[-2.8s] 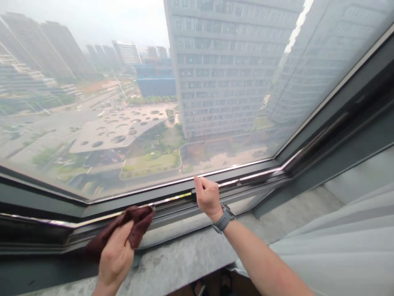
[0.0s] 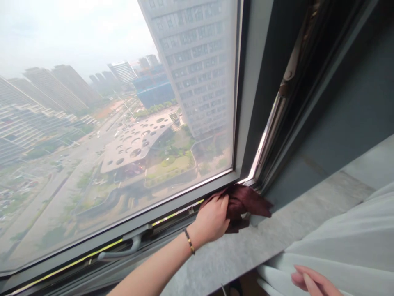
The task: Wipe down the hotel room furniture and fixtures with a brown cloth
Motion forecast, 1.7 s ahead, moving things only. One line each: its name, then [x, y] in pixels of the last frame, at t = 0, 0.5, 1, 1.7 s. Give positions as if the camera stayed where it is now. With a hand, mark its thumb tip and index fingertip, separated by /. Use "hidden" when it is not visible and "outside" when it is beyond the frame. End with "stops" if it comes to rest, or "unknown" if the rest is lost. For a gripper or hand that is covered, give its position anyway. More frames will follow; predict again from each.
brown cloth: [241, 204] [255, 200] [230, 206] hidden
gray-framed window sash with handle: [126, 123] [126, 123] [126, 123] [135, 130]
left hand: [233, 215]/[235, 195] [248, 204]/[249, 200] [233, 216]/[232, 215] unknown

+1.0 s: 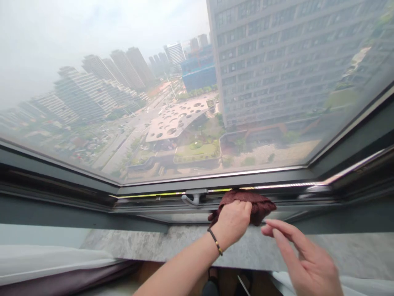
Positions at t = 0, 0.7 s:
gray-framed window sash with handle: [197, 99] [185, 104]
right hand: [257, 229]/[250, 217] [208, 183]/[210, 195]

